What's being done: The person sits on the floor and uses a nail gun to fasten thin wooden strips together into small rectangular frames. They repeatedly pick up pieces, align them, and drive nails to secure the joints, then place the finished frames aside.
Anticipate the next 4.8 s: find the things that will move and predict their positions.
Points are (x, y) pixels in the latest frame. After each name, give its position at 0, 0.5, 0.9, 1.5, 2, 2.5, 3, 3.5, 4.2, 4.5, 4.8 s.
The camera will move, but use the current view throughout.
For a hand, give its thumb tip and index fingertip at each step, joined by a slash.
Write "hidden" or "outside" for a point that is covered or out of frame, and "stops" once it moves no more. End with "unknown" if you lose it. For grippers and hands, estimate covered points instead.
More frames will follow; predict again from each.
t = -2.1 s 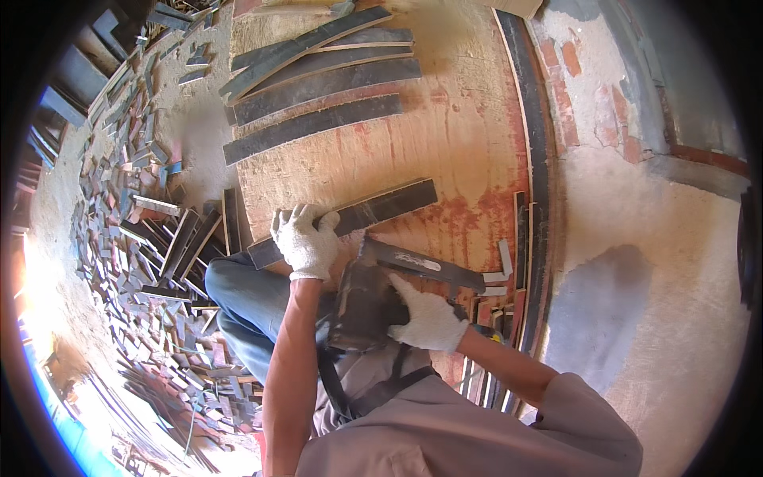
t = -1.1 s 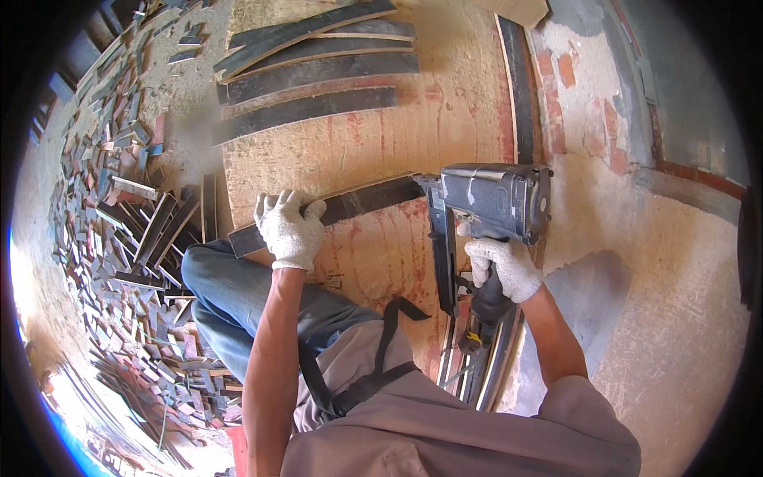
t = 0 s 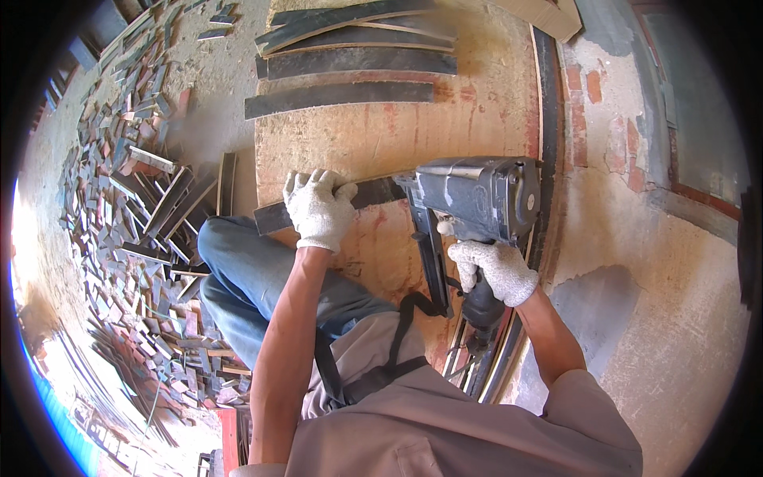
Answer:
gray pneumatic nail gun: (467, 219) (454, 220) (458, 226) (455, 243) (446, 245) (429, 246) (423, 249) (369, 264) stops
black wooden strip assembly: (355, 196) (358, 192) (365, 189) (401, 184) (401, 175) (401, 174) (403, 174) (186, 219) (162, 212) stops
black-faced plywood strip: (360, 60) (360, 60) (360, 60) (360, 60) (360, 60) (360, 60) (360, 60) (360, 60) (349, 79) (348, 107) (336, 165)
left hand: (349, 187)/(344, 188) (339, 184)/(325, 178) (271, 192)/(269, 206) (323, 208)/(332, 205) (322, 207)/(333, 201) (328, 206)/(334, 205) (324, 204)/(333, 200) (123, 279)/(122, 268) (258, 200)/(233, 188) (257, 196)/(229, 183) (255, 182)/(233, 172)
right hand: (455, 250)/(444, 235) (441, 251)/(431, 235) (445, 256)/(432, 239) (436, 273)/(438, 281) (431, 278)/(429, 268) (414, 280)/(409, 264) (409, 289)/(405, 276) (381, 280)/(384, 264) (433, 99)/(434, 79) (441, 129)/(448, 121) (424, 169)/(426, 161)

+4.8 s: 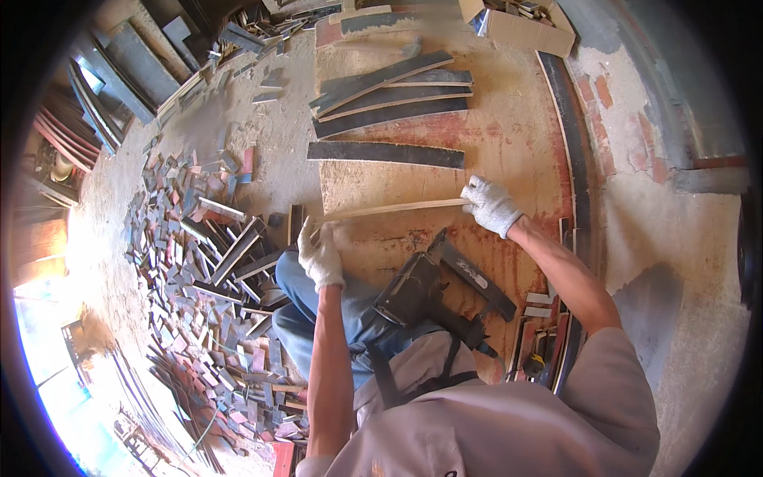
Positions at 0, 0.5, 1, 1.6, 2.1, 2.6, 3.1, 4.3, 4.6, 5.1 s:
black-faced plywood strip: (393, 209) (403, 211) (404, 210) (412, 213) (414, 212) (412, 212) (413, 212) (402, 192) (404, 192) (405, 199)
black plywood strip with worn pale back: (385, 151) (387, 162) (400, 178) (405, 190) (407, 182) (405, 181) (409, 186) (412, 210) (408, 201) (401, 196)
left hand: (326, 225)/(307, 216) (326, 221)/(313, 220) (326, 222)/(320, 221) (332, 221)/(309, 202) (334, 221)/(319, 204) (331, 221)/(316, 207) (331, 219)/(317, 209) (318, 206)/(318, 206) (316, 207)/(315, 205) (325, 216)/(320, 214)
right hand: (468, 205)/(468, 198) (450, 174)/(456, 160) (470, 191)/(469, 181) (477, 187)/(472, 178) (484, 171)/(482, 182) (479, 167)/(479, 177) (482, 173)/(481, 168) (490, 195)/(489, 189) (483, 179)/(482, 176) (474, 180)/(475, 180)

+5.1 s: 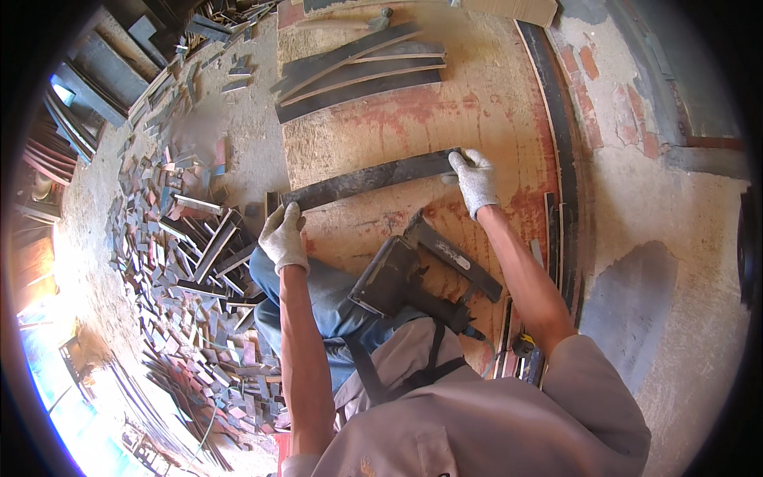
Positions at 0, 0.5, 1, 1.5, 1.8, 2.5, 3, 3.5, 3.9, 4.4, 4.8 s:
black-faced plywood strip: (377, 180) (378, 188) (385, 193) (387, 187) (386, 185) (383, 186) (381, 191) (379, 197) (381, 198) stops
black plywood strip with worn pale back: (371, 178) (380, 197) (393, 211) (400, 223) (390, 205) (385, 199) (383, 204) stops
left hand: (293, 205)/(288, 203) (304, 224)/(295, 218) (305, 216)/(298, 219) (304, 205)/(298, 211) (301, 206)/(296, 210) (291, 206)/(294, 211) (304, 224)/(292, 217) (304, 231)/(294, 224) (301, 236)/(291, 230) (375, 205)/(364, 191) (380, 203)/(378, 201)
right hand: (451, 155)/(451, 155) (459, 171)/(459, 156) (477, 177)/(476, 172) (480, 194)/(478, 189) (470, 177)/(469, 183) (469, 172)/(469, 160) (467, 179)/(467, 170) (463, 182)/(466, 176) (463, 187)/(465, 179) stops

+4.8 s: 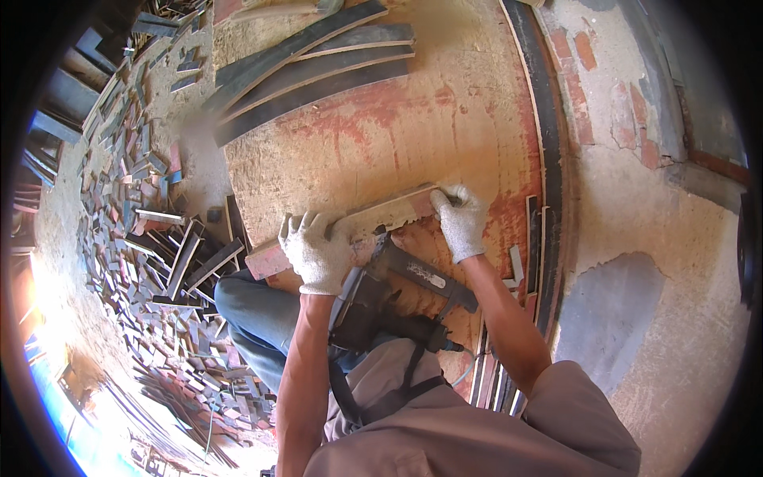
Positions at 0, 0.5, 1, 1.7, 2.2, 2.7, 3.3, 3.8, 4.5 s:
gray pneumatic nail gun: (378, 306) (378, 303) (502, 247) (492, 241) (474, 242) (453, 243) (463, 267) (454, 275) (438, 284)
black-faced plywood strip: (347, 215) (348, 216) (350, 211) (348, 210) (349, 211) (353, 202) (379, 201) (393, 201) (399, 199)
black plywood strip with worn pale back: (347, 227) (348, 228) (350, 224) (349, 223) (350, 223) (355, 216) (384, 217) (397, 218) (404, 214)
left hand: (340, 223)/(337, 221) (342, 220)/(336, 223) (340, 220)/(331, 224) (336, 219)/(331, 222) (339, 220)/(331, 223) (325, 218)/(312, 219) (297, 254)/(305, 247) (307, 251)/(316, 242) (317, 247)/(325, 241)
right hand: (433, 192)/(434, 187) (379, 334)/(397, 284) (488, 277)/(493, 291) (482, 269)/(481, 278) (465, 270)/(456, 265) (447, 270)/(440, 264) (459, 290)/(459, 296) (447, 298)/(450, 312) (431, 311)/(428, 302)

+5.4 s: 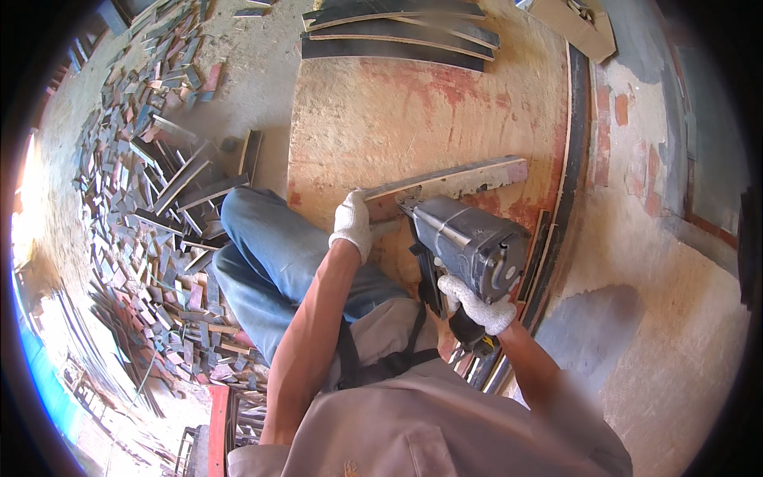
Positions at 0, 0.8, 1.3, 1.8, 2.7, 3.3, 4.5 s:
gray pneumatic nail gun: (460, 253) (409, 265) (394, 265) stops
black-faced plywood strip: (438, 175) (324, 161) (198, 122) stops
black plywood strip with worn pale back: (441, 188) (325, 180) (199, 128) stops
black-faced plywood strip: (391, 8) (391, 8) (391, 8) (369, 29) (403, 167) (397, 174) (402, 196)
dark plywood strip: (438, 21) (438, 21) (438, 21) (418, 44) (401, 154) (405, 154) (410, 156)
left hand: (361, 190)/(380, 190) (230, 185)/(240, 178) (165, 254)/(166, 248) (211, 240)/(210, 233) (313, 160)/(300, 154) (313, 162)/(301, 166) (315, 162)/(309, 164)
right hand: (441, 279)/(440, 261) (399, 294)/(422, 255) (453, 53)/(449, 13) (428, 63)/(430, 34) (465, 163)/(484, 139) (458, 174)/(477, 160) (477, 198)/(482, 176)

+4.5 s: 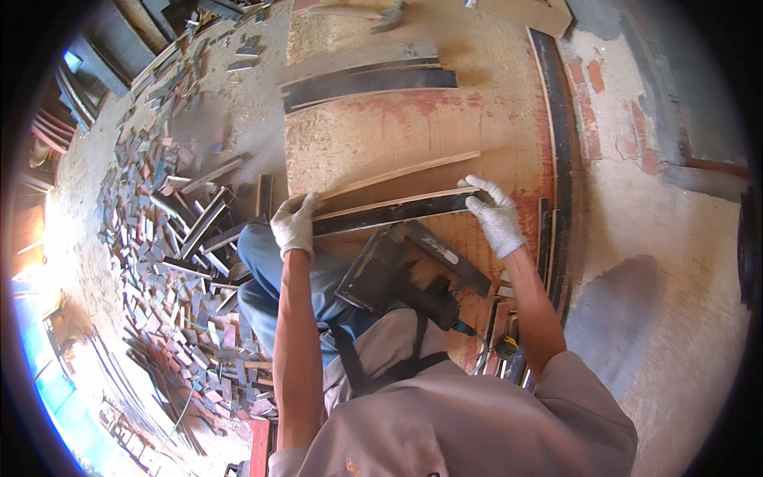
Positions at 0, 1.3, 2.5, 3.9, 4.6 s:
black-faced plywood strip: (395, 211) (403, 221) (394, 192) (391, 197) (405, 198)
dark plywood strip: (397, 173) (399, 197) (394, 182) (392, 184) (405, 188)
mottled gray-black plywood strip: (360, 72) (360, 72) (360, 72) (376, 156) (404, 178)
left hand: (314, 194)/(309, 197) (306, 208)/(304, 195) (321, 203)/(313, 187) (289, 176)/(274, 168) (326, 186)/(324, 185)
right hand: (469, 200)/(469, 177) (496, 212)/(492, 205) (469, 146)/(470, 116) (448, 140)/(441, 144) (469, 144)/(475, 151)

